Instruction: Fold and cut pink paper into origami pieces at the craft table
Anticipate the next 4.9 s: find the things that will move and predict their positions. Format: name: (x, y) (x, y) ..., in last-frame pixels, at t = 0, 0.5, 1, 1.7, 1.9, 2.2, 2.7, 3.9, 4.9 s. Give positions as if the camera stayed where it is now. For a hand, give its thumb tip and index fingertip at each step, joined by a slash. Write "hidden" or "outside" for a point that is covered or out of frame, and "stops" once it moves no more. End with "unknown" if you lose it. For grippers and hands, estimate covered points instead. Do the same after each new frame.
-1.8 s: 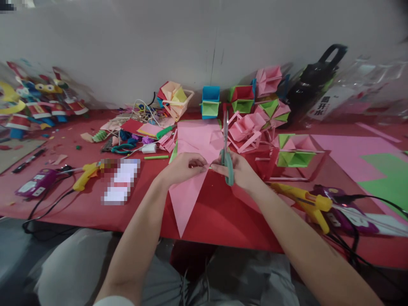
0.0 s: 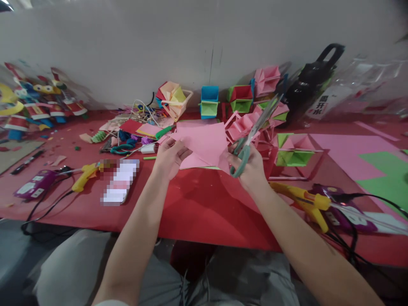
green-handled scissors: (249, 141) (246, 143) (214, 161) (209, 166) stops
folded pink paper: (203, 144) (197, 138) (157, 121) (153, 121) (153, 121) (155, 122) stops
left hand: (188, 138)/(181, 143) (199, 142)/(195, 148) (174, 134)/(168, 132) (171, 133)/(160, 128) (172, 133)/(160, 129) (173, 134)/(161, 127) (174, 134)/(162, 126) (178, 135)/(165, 126) (184, 138)/(172, 129)
right hand: (223, 152)/(235, 149) (220, 152)/(231, 153) (204, 169)/(216, 170) (201, 175)/(211, 176) stops

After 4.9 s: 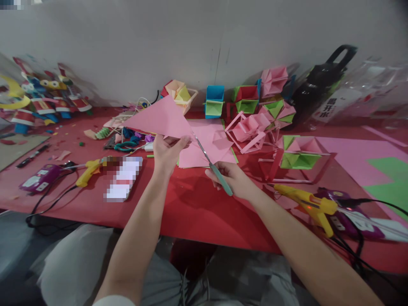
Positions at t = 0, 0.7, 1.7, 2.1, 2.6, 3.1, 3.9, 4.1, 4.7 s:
folded pink paper: (163, 119) (163, 118) (174, 121) stops
left hand: (189, 136)/(177, 128) (188, 136)/(176, 130) (199, 142)/(184, 135) (203, 144)/(191, 138) (204, 144)/(193, 139) (201, 143)/(194, 140) (200, 142)/(197, 145) stops

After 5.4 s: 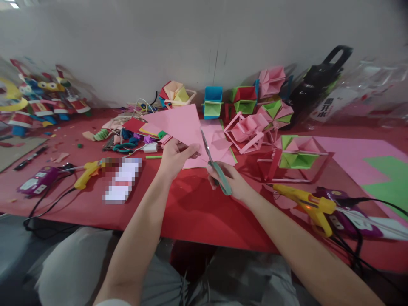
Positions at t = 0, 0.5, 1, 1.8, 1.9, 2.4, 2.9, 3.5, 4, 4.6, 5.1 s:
folded pink paper: (181, 126) (186, 134) (181, 136) (178, 134) stops
left hand: (202, 146)/(195, 144) (208, 154)/(205, 155) (198, 143)/(195, 147) (196, 142)/(192, 149) stops

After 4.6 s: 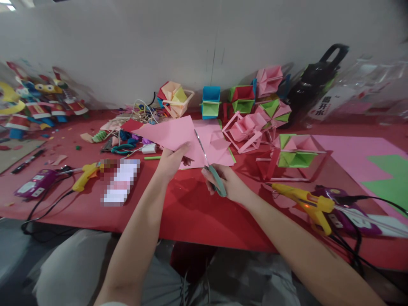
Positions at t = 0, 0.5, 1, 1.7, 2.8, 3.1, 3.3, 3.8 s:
folded pink paper: (176, 135) (175, 134) (176, 135) (186, 142) (187, 142) (186, 142) (185, 140) (185, 139)
left hand: (193, 144)/(189, 149) (192, 143)/(189, 152) (193, 143)/(190, 150) (199, 151)/(195, 159) (200, 152)/(195, 160) (200, 152)/(195, 160) (196, 146)/(192, 153) (193, 144)/(192, 145)
right hand: (198, 171)/(209, 179) (201, 171)/(212, 177) (205, 169)/(214, 179) (206, 166)/(209, 174) stops

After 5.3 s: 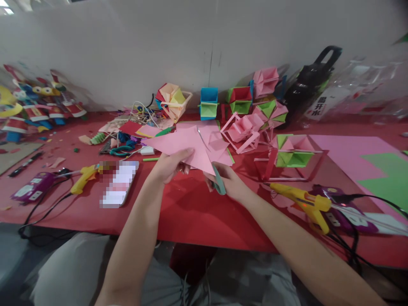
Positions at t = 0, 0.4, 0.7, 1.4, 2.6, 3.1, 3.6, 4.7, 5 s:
green-handled scissors: (212, 164) (212, 165) (213, 165) (214, 163) (231, 149) (211, 163) (218, 188) stops
folded pink paper: (187, 144) (188, 146) (189, 146) (189, 148) (180, 140) (158, 142) (189, 152) (219, 155) (222, 159)
left hand: (194, 150)/(189, 158) (194, 151)/(190, 160) (195, 153)/(188, 162) (197, 155)/(192, 164) (190, 143)/(181, 144) (158, 134)/(168, 137) (190, 146)/(181, 160) (219, 179)/(212, 146) (217, 179)/(213, 147)
right hand: (202, 174)/(211, 176) (201, 175)/(212, 176) (203, 177)/(213, 175) (205, 173)/(211, 177) (212, 160)/(219, 161) (204, 176)/(210, 173) (220, 153)/(209, 165) (216, 157)/(222, 170) (216, 158)/(224, 167)

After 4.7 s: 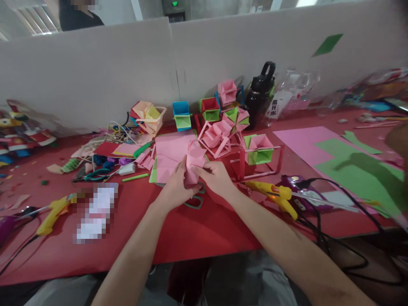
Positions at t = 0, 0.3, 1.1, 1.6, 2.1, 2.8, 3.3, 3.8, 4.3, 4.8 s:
folded pink paper: (194, 163) (198, 167) (203, 171) (188, 164) (183, 180) (177, 165) (197, 179) stops
left hand: (199, 186)/(189, 156) (197, 187)/(189, 157) (208, 194)/(208, 173) (182, 163)/(182, 160) (176, 177)/(177, 174) (176, 160)/(169, 154) (194, 168)/(191, 180) (189, 167)/(187, 170) stops
right hand: (190, 166)/(198, 177) (190, 167)/(201, 174) (212, 155)/(216, 174) (201, 160)/(212, 171) (190, 173)/(190, 171) (189, 187)/(177, 168) (194, 163)/(194, 164) (190, 167)/(192, 167) (191, 167)/(193, 167) (193, 163)/(195, 167)

